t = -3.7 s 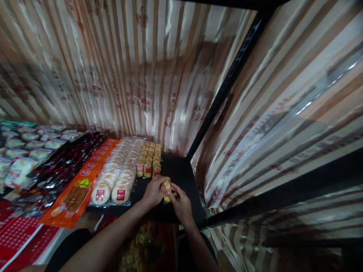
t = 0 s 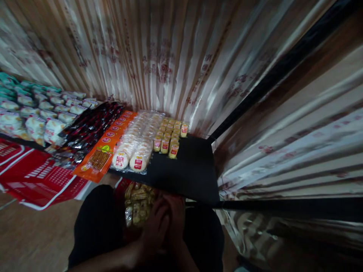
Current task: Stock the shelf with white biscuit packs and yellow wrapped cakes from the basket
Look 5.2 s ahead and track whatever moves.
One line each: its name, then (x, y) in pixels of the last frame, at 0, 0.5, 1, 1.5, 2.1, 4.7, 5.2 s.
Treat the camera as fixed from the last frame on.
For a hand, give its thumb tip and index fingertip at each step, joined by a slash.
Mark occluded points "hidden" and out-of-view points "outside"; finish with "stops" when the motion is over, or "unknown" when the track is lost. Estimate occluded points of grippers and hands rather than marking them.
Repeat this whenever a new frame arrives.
yellow wrapped cake: hidden hidden hidden (152, 204) (171, 195) (184, 134) (183, 135)
left hand: (166, 215)/(171, 204) (137, 201)/(139, 196) (139, 200)/(143, 197) (143, 213)/(149, 212) (167, 195)/(166, 186) (206, 146)/(203, 142) unknown
right hand: (168, 206)/(164, 196) (149, 205)/(145, 200) (152, 204)/(150, 199) (159, 206)/(158, 203) (173, 211)/(173, 202) (183, 144)/(176, 136) (184, 143)/(180, 135)

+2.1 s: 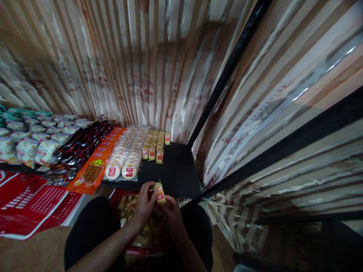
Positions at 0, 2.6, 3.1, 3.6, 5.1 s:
yellow wrapped cake: (160, 193) (168, 142) stops
left hand: (155, 190)/(155, 184) (186, 149)/(184, 146) unknown
right hand: (162, 203)/(162, 198) (168, 150)/(161, 144) (168, 149)/(164, 143) (172, 175)/(170, 168) unknown

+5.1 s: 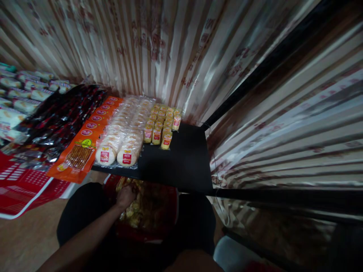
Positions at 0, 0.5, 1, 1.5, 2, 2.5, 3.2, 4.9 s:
yellow wrapped cake: hidden hidden hidden hidden (169, 196) (187, 158) (181, 127) (176, 128)
left hand: (133, 188)/(134, 190) (131, 187)/(132, 180) unknown

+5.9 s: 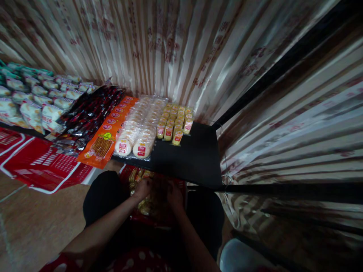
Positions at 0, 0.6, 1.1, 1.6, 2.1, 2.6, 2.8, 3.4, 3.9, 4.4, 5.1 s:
yellow wrapped cake: hidden hidden hidden (171, 199) (188, 202) (194, 195) (193, 187) (200, 162) (197, 134) (192, 129) (190, 128)
left hand: (150, 185)/(153, 185) (150, 199)/(157, 192) (154, 191)/(156, 185) (166, 193)/(161, 189) (177, 186)/(174, 187) (184, 179)/(177, 178) (183, 179)/(177, 169) (189, 167)/(188, 166) (187, 157)/(192, 144) (187, 154)/(191, 141) (184, 153)/(188, 141)
right hand: (170, 188)/(167, 182) (154, 206)/(157, 197) (163, 205)/(158, 201) (179, 208)/(172, 204) (195, 203)/(191, 202) (200, 194)/(196, 191) (205, 184)/(199, 181) (196, 168)/(199, 162) (196, 142)/(198, 135) (191, 135)/(193, 129) (189, 134)/(190, 128)

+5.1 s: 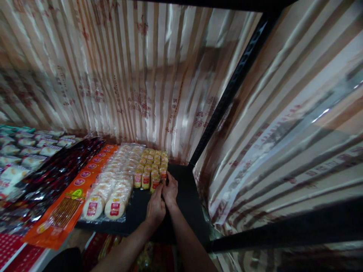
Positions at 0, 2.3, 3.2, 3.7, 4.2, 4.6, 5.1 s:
yellow wrapped cake: hidden outside outside (151, 265) (163, 233) (170, 198) (165, 182)
left hand: (161, 203)/(164, 186) (137, 271)/(137, 258) (134, 260)/(137, 251) (141, 255)/(148, 270) (160, 248)/(158, 237) (161, 220)/(164, 207) (161, 207)/(164, 189)
right hand: (164, 179)/(166, 172) (146, 268)/(146, 256) outside/(150, 260) (157, 271)/(155, 251) (163, 247)/(164, 229) (172, 204)/(173, 195) (167, 187)/(168, 179)

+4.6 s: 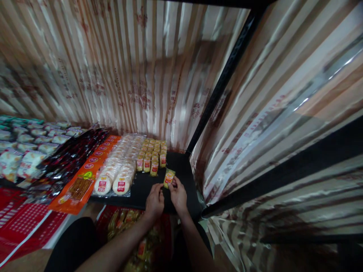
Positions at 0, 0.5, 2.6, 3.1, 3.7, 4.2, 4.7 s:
yellow wrapped cake: (169, 178) (164, 166) stops
yellow wrapped cake: hidden hidden hidden hidden (145, 224) (151, 217) (160, 199)
left hand: (161, 194)/(164, 185) (161, 185)/(163, 172) (143, 228)/(144, 224) (139, 230)/(140, 225) (135, 223)/(139, 225) (151, 214)/(150, 217) (161, 194)/(161, 193)
right hand: (170, 183)/(172, 176) (166, 170)/(167, 164) (149, 231)/(143, 224) (152, 227)/(148, 215) (154, 221)/(151, 214) (158, 220)/(157, 211) (161, 204)/(162, 196)

